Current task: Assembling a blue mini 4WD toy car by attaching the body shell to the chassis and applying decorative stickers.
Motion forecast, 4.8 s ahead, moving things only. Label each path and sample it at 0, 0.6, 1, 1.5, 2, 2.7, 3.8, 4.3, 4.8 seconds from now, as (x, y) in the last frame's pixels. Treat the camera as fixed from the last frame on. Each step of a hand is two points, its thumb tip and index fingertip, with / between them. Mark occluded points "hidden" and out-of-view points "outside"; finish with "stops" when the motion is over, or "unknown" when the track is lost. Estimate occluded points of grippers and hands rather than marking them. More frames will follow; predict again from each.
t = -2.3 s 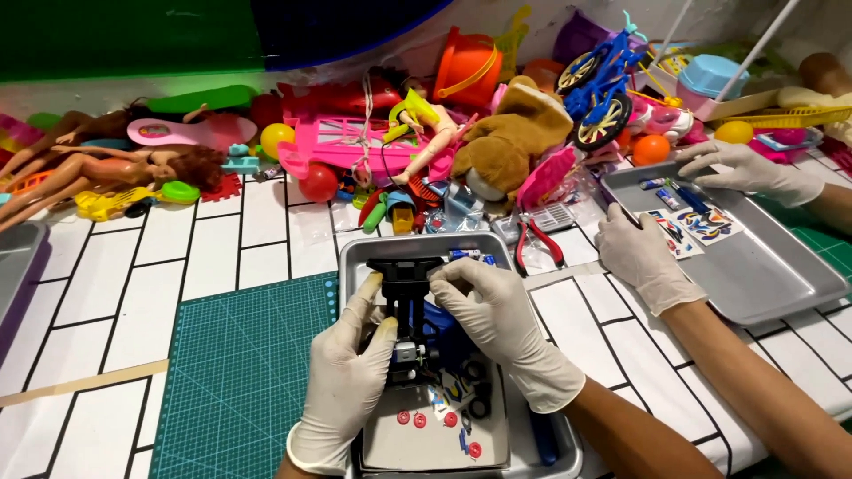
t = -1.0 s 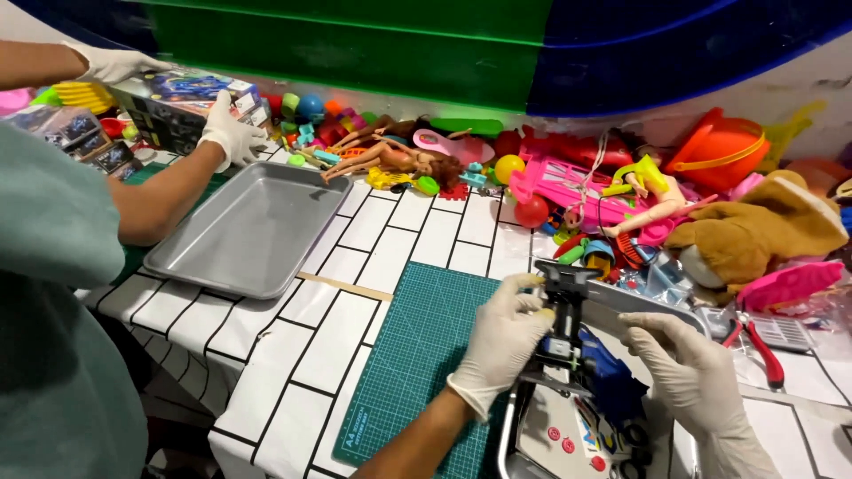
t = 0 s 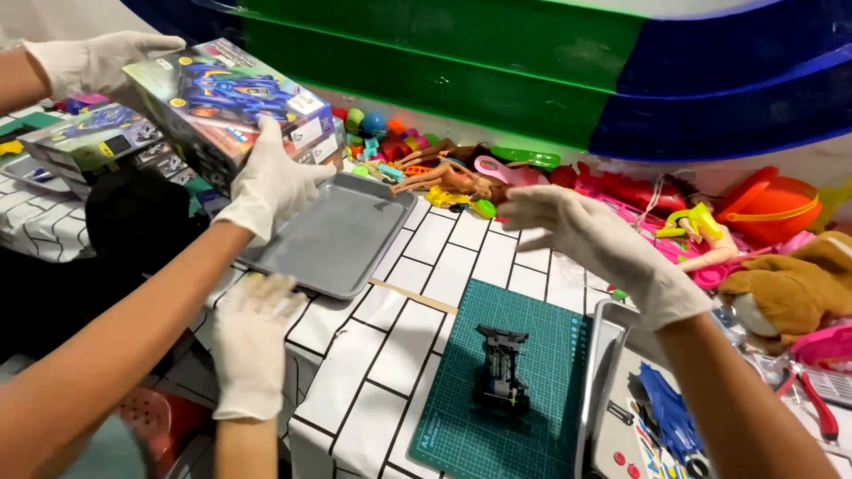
black toy car chassis: (499, 373) (499, 373) (499, 373) (499, 373) (499, 373) (499, 373) (499, 373) (502, 387) (517, 381)
stack of toy car kit boxes: (233, 113) (336, 220) (494, 259) (825, 375) outside outside hidden hidden hidden
left hand: (252, 286)/(270, 275) (314, 250)/(379, 256) (501, 365)/(523, 352) (741, 363)/(746, 347) outside outside/(835, 405) (544, 319)/(532, 315) (509, 343)/(491, 340) (522, 348)/(508, 334)
right hand: (566, 201)/(511, 195) (403, 234)/(411, 224) (596, 280)/(572, 271) outside outside outside (714, 400)/(704, 390) (670, 391)/(667, 381) (668, 391)/(662, 379)

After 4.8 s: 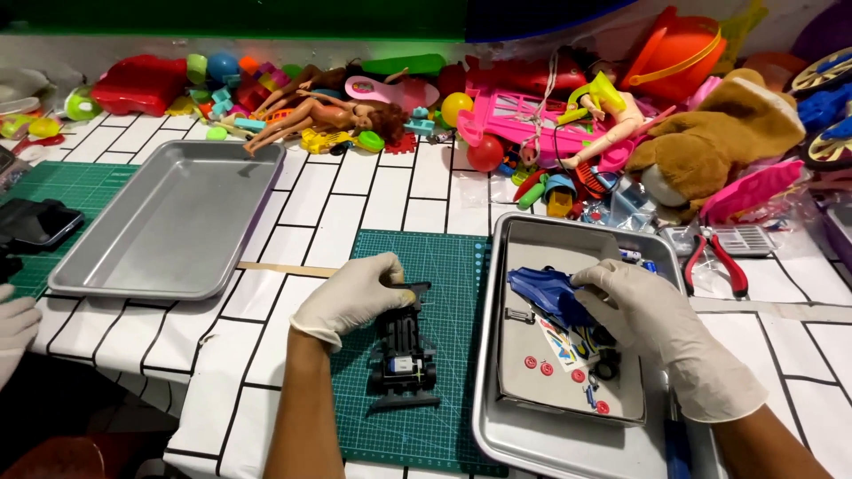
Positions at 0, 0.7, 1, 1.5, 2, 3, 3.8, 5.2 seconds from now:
black toy car chassis: (401, 346) (518, 339) (532, 334) (535, 324) (535, 324) (481, 274) (471, 266) (486, 274)
blue car body shell: (549, 295) (549, 295) (549, 295) hidden hidden (552, 292) (550, 288) (558, 263)
left hand: (413, 300)/(392, 290) (524, 283)/(512, 266) (545, 294)/(529, 263) (541, 298)/(537, 273) (536, 300)/(533, 279) (469, 245)/(447, 234) (455, 240)/(434, 229) (473, 255)/(454, 241)
right hand: (582, 298)/(576, 285) (548, 305)/(544, 304) (552, 301)/(550, 304) (565, 292)/(564, 300) (567, 294)/(571, 302) (570, 325)/(576, 290) (586, 333)/(591, 316) (576, 302)/(594, 265)

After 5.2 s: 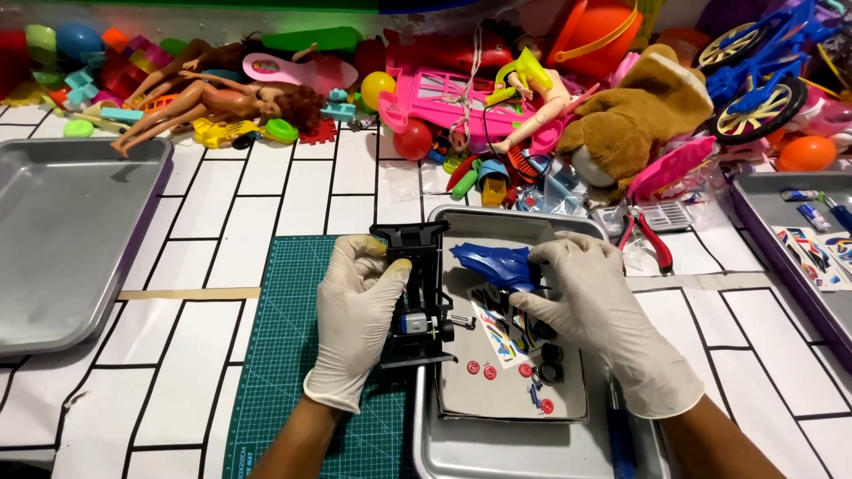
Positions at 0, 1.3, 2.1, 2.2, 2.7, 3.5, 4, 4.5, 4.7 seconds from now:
black toy car chassis: (417, 295) (422, 304) (468, 336) (469, 336) (469, 337) (472, 339) (450, 302) (487, 299) (440, 259)
left hand: (405, 265)/(382, 251) (417, 271)/(399, 259) (460, 303)/(443, 293) (461, 304)/(444, 293) (461, 304)/(443, 294) (466, 303)/(446, 294) (435, 283)/(411, 255) (458, 312)/(449, 242) (420, 275)/(398, 236)
right hand: (518, 299)/(533, 259) (536, 338)/(541, 336) (511, 308)/(505, 287) (511, 307)/(504, 285) (509, 305)/(505, 285) (506, 311)/(506, 284) (489, 345)/(478, 290) (537, 272)/(533, 237) (538, 267)/(549, 232)

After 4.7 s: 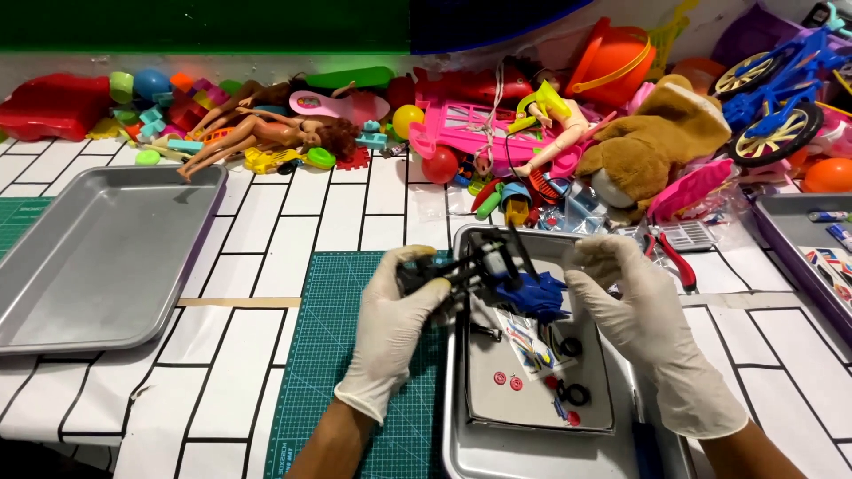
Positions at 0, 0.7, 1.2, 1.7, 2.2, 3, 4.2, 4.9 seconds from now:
black toy car chassis: (469, 271) (414, 249) (421, 252) (413, 250) (415, 250) (425, 253) (464, 270) (464, 273)
blue car body shell: (532, 294) (532, 294) (532, 294) (512, 247) (502, 297) (524, 369) stops
small black wheel hub: hidden hidden hidden (513, 278) hidden hidden (496, 311) (495, 314)
left hand: (451, 285)/(430, 250) (430, 278)/(413, 243) (433, 282)/(422, 262) (427, 281)/(412, 260) (427, 281)/(414, 262) (437, 284)/(426, 260) (465, 300)/(465, 274) (468, 302)/(465, 275)
right hand: (561, 281)/(571, 249) (565, 356)/(555, 354) (585, 330)/(558, 331) (575, 293)/(568, 286) (549, 296)/(551, 273) (518, 302)/(511, 281) (507, 318)/(494, 302) (504, 320)/(496, 303)

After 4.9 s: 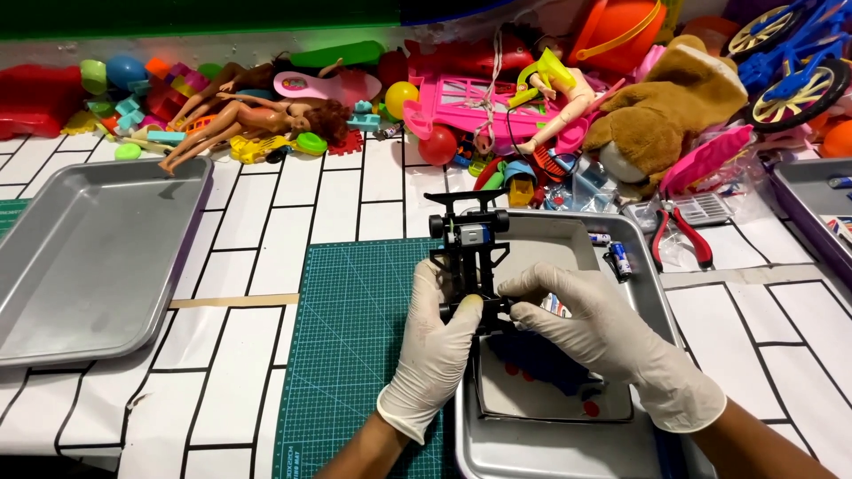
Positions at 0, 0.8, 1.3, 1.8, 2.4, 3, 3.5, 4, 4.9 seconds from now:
black toy car chassis: (470, 263) (473, 264) (441, 245) (449, 251) (471, 261) (475, 261) (470, 260) (466, 258) (473, 262)
black rubber tire: (582, 328) (582, 328) (582, 328) (556, 316) (520, 300) (516, 300) (511, 302) (510, 301) (508, 308)
small black wheel hub: (505, 305) (505, 303) (476, 280) (485, 288) hidden hidden hidden hidden hidden
left hand: (476, 294)/(471, 265) (484, 299)/(473, 264) (461, 283)/(437, 246) (462, 283)/(447, 254) (480, 295)/(465, 253) (484, 298)/(465, 249) (483, 296)/(463, 252) (484, 293)/(462, 246) (484, 299)/(467, 261)
right hand: (514, 311)/(505, 293) (509, 315)/(500, 298) (561, 300)/(557, 281) (590, 324)/(581, 330) (525, 317)/(510, 287) (520, 315)/(515, 287) (514, 314)/(508, 285) (515, 307)/(509, 279) (513, 316)/(506, 290)

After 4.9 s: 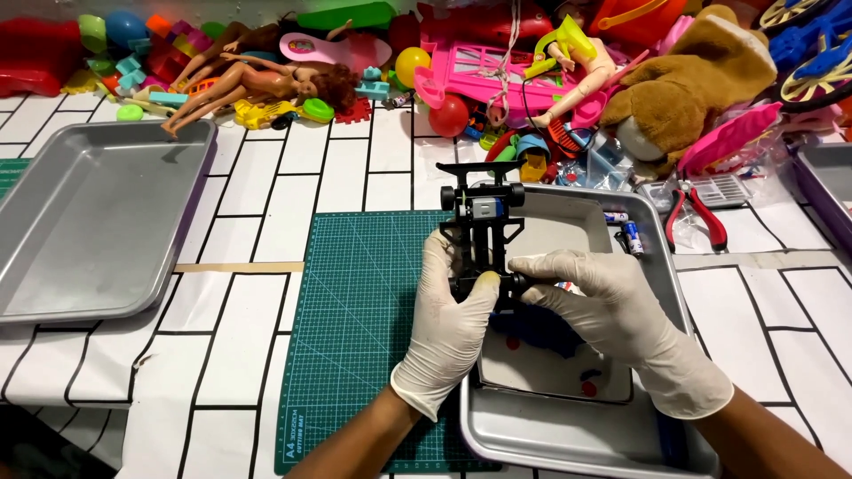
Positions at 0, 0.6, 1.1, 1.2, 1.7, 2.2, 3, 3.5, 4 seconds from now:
black toy car chassis: (483, 236) (486, 233) (510, 227) (509, 233) (519, 296) (449, 215) (447, 232) (487, 252) (501, 264)
blue car body shell: (535, 330) (535, 330) (535, 330) (535, 330) (535, 330) (522, 318) (561, 254) stops
black rubber tire: hidden hidden hidden hidden hidden hidden (561, 322) (577, 234) (548, 236)
left hand: (494, 273)/(477, 233) (496, 269)/(476, 225) (519, 281)/(497, 223) (503, 284)/(501, 222) (505, 280)/(537, 256) (407, 222)/(429, 198) (447, 244)/(418, 197) (480, 263)/(450, 193) (496, 278)/(470, 208)
right hand: (522, 291)/(516, 265) (523, 290)/(514, 253) (528, 270)/(520, 241) (547, 259)/(535, 226) (553, 260)/(550, 212) (535, 355)/(531, 297) (574, 324)/(571, 308) (578, 251)/(571, 226) (555, 253)/(558, 228)

